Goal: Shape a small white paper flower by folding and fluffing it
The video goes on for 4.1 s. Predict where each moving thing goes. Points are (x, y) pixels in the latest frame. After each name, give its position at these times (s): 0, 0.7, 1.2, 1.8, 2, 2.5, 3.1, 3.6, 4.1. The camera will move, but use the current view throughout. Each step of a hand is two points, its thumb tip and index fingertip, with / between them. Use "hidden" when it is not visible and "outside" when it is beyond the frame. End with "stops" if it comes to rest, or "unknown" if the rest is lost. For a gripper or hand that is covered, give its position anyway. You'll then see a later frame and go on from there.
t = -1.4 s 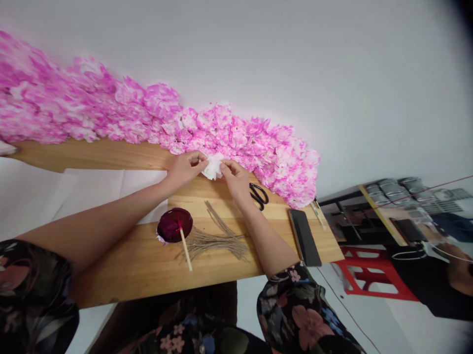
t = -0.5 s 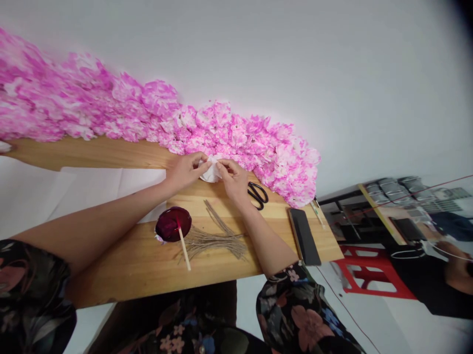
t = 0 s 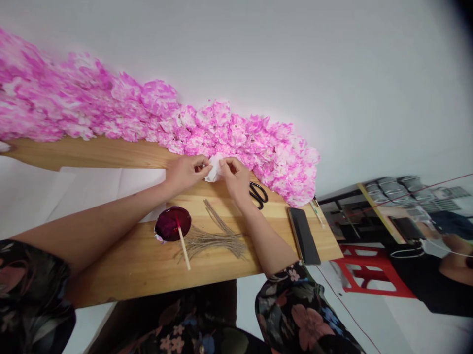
small white paper flower: (214, 168) (213, 162) (217, 157) (216, 163) (213, 164) (210, 156) stops
left hand: (212, 168)/(208, 172) (207, 155)/(204, 165) (214, 159)/(216, 168) (213, 157)/(208, 176) (215, 164)/(201, 177) (211, 157)/(206, 166) (218, 163)/(207, 172) (212, 156)/(206, 168) (212, 156)/(206, 167)
right hand: (220, 160)/(219, 167) (227, 156)/(224, 161) (214, 164)/(216, 162) (222, 160)/(218, 165) (216, 164)/(213, 168) (233, 153)/(229, 161) (213, 165)/(213, 170) (232, 154)/(229, 163) (219, 162)/(218, 168)

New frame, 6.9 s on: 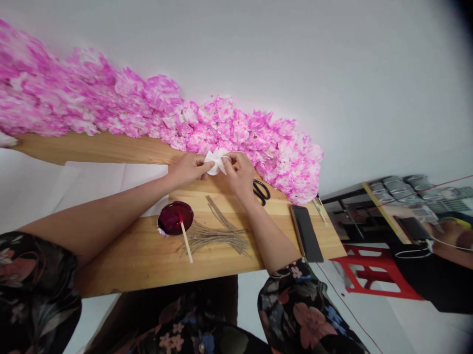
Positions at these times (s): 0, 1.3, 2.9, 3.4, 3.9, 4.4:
small white paper flower: (217, 161) (219, 161) (215, 159) (214, 156) (212, 154) (211, 153)

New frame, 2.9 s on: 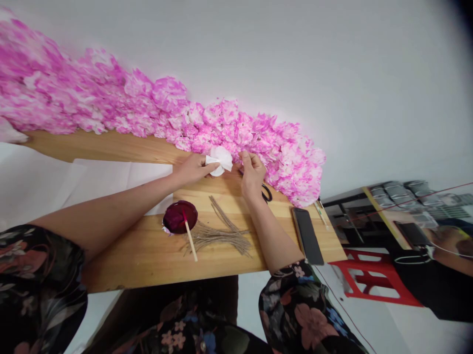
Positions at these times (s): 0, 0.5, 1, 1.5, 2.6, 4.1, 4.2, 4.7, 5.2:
right hand: (245, 150)/(237, 157) (223, 160)/(224, 160) (241, 151)/(236, 157) (222, 161)/(221, 162) (228, 160)/(227, 157) (224, 164)/(222, 156) (227, 162)/(224, 159) (226, 164)/(222, 159) (225, 165)/(221, 162)

